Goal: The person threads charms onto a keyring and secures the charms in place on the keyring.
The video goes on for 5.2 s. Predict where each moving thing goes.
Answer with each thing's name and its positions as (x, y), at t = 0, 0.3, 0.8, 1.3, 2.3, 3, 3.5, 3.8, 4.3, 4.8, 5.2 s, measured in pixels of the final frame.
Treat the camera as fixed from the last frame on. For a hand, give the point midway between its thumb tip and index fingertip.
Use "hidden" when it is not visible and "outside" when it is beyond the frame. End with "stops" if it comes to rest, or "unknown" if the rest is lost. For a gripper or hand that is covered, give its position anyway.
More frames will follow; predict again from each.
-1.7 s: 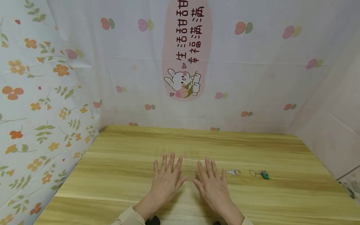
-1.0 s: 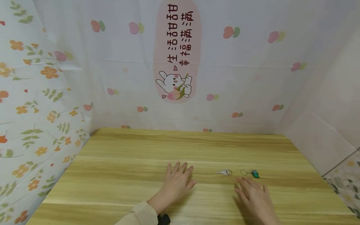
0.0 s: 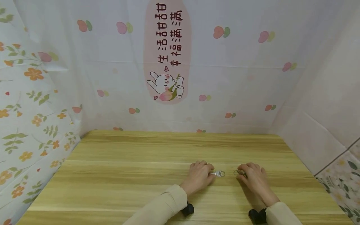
silver key with small ring: (218, 174) (218, 174) (220, 172) (219, 172) (217, 175) (211, 177) (208, 181) (209, 180) (210, 180) (211, 184) (210, 186)
teal charm with keyring: (241, 173) (241, 172) (240, 172) (238, 173) (236, 174) (215, 185) (217, 188) (216, 189) stops
left hand: (216, 174) (218, 172) (225, 174) (223, 174) (220, 175) (214, 176) (212, 176) (214, 175) (214, 176) stops
right hand: (240, 174) (240, 175) (240, 175) (241, 175) (238, 175) (223, 175) (221, 178) (222, 179) (219, 179) stops

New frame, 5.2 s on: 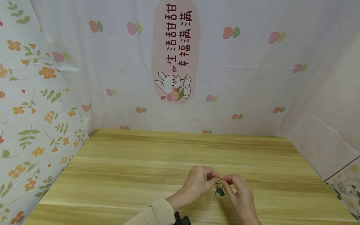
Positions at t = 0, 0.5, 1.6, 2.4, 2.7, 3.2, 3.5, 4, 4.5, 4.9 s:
silver key with small ring: (217, 187) (217, 189) (218, 187) (217, 191) (217, 191) (216, 194) (217, 192) (217, 193) (216, 193) (214, 195)
teal charm with keyring: (221, 191) (222, 193) (228, 194) (228, 193) (226, 191) (229, 189) (228, 190) stops
left hand: (221, 180) (220, 182) (221, 180) (220, 188) (220, 187) (220, 190) stops

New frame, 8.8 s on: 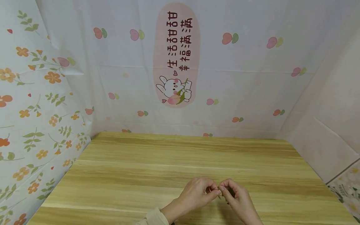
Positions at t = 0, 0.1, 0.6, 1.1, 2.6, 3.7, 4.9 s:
silver key with small ring: (219, 197) (219, 196) (214, 201) (215, 198) (217, 194) (192, 199) (188, 202)
teal charm with keyring: (227, 195) (227, 195) (227, 195) (227, 195) (226, 194) (216, 198) (210, 202)
left hand: (221, 195) (221, 195) (221, 196) (221, 196) (220, 192) (198, 196) (189, 198)
right hand: (222, 189) (222, 189) (222, 189) (222, 189) (223, 188) (213, 202) (210, 205)

